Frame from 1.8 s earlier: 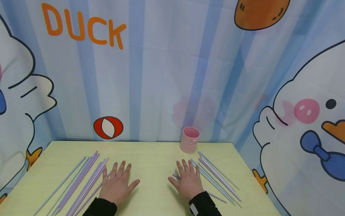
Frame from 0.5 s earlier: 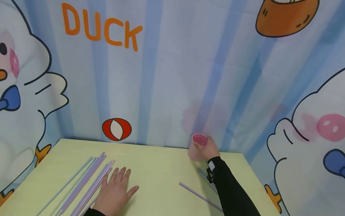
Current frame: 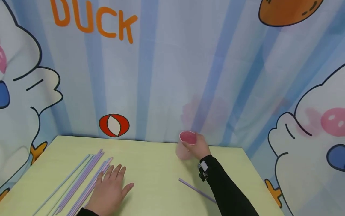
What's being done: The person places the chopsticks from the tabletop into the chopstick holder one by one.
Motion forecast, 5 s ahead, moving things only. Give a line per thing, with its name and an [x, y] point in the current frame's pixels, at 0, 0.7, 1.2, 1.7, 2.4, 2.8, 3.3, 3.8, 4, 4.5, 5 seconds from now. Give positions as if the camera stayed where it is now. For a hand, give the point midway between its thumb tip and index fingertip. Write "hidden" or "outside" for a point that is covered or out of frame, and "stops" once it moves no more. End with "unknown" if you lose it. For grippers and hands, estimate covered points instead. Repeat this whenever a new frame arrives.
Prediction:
pink cup-shaped chopstick holder: [185, 146] [158, 173] [153, 194] [152, 198] stops
purple chopstick: [93, 201] [93, 201] [93, 201] [118, 172] [109, 169] [120, 149] [135, 160] [140, 172] [140, 174] [141, 177] [142, 177]
left hand: [132, 171] [121, 176] [117, 172] [116, 171] [116, 143] [116, 126] [132, 138] [138, 152] [140, 155] [141, 161] [140, 161]
right hand: [187, 135] [160, 160] [155, 180] [154, 183] stops

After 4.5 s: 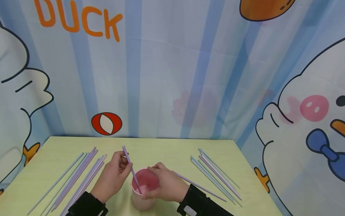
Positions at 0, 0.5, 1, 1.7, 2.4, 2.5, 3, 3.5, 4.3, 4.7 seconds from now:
purple chopstick: [85, 184] [85, 184] [85, 184] [85, 184] [108, 175] [109, 175] [99, 175] [97, 161] [120, 145] [127, 156]
left hand: [133, 156] [132, 156] [109, 160] [100, 171] [107, 175] [108, 174] [108, 159] [102, 140] [117, 127] [125, 137]

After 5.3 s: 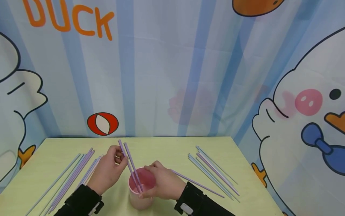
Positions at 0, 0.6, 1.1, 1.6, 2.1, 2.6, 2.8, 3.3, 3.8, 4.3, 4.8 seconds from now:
pink chopstick: [91, 173] [91, 173] [91, 173] [91, 173] [91, 173] [105, 165] [106, 169] [107, 173] [98, 178] [99, 159] [107, 143]
left hand: [129, 151] [132, 155] [121, 154] [100, 165] [98, 169] [101, 171] [104, 172] [108, 170] [106, 161] [101, 137] [102, 124]

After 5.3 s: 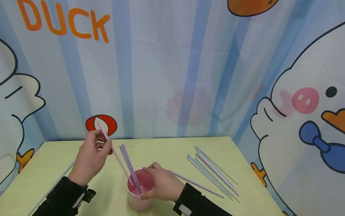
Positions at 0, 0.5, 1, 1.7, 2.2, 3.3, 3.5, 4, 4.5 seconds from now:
pink chopstick: [115, 154] [123, 164] [128, 169] stops
light blue chopstick: [96, 163] [96, 163] [96, 163] [96, 163] [96, 163] [96, 163] [97, 165] [103, 172] [107, 175]
left hand: [113, 135] [123, 147] [129, 156] [127, 156] [100, 163] [95, 170] [97, 171] [104, 175] [107, 171]

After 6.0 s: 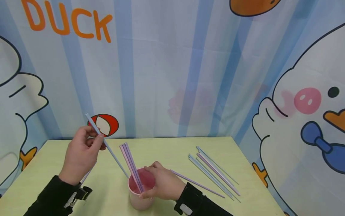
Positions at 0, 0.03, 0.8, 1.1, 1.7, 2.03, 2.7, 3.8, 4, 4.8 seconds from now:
light blue chopstick: [107, 146] [108, 147] [123, 161] [126, 164] [130, 169] stops
purple chopstick: [85, 178] [85, 178] [85, 178] [85, 178] [85, 178] [85, 178] [85, 178] [85, 178] [99, 164] [97, 177]
left hand: [106, 131] [107, 131] [124, 147] [127, 152] [132, 160] [132, 160] [103, 159] [95, 168] [96, 169] [103, 163]

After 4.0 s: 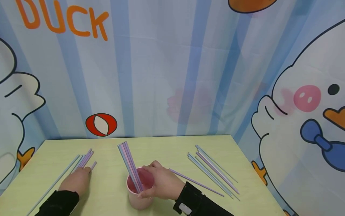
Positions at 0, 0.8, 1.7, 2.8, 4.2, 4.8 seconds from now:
purple chopstick: [93, 166] [93, 178] [94, 149] [121, 158] [129, 168] [129, 168]
left hand: [94, 168] [102, 163] [94, 131] [121, 143] [126, 157] [91, 164]

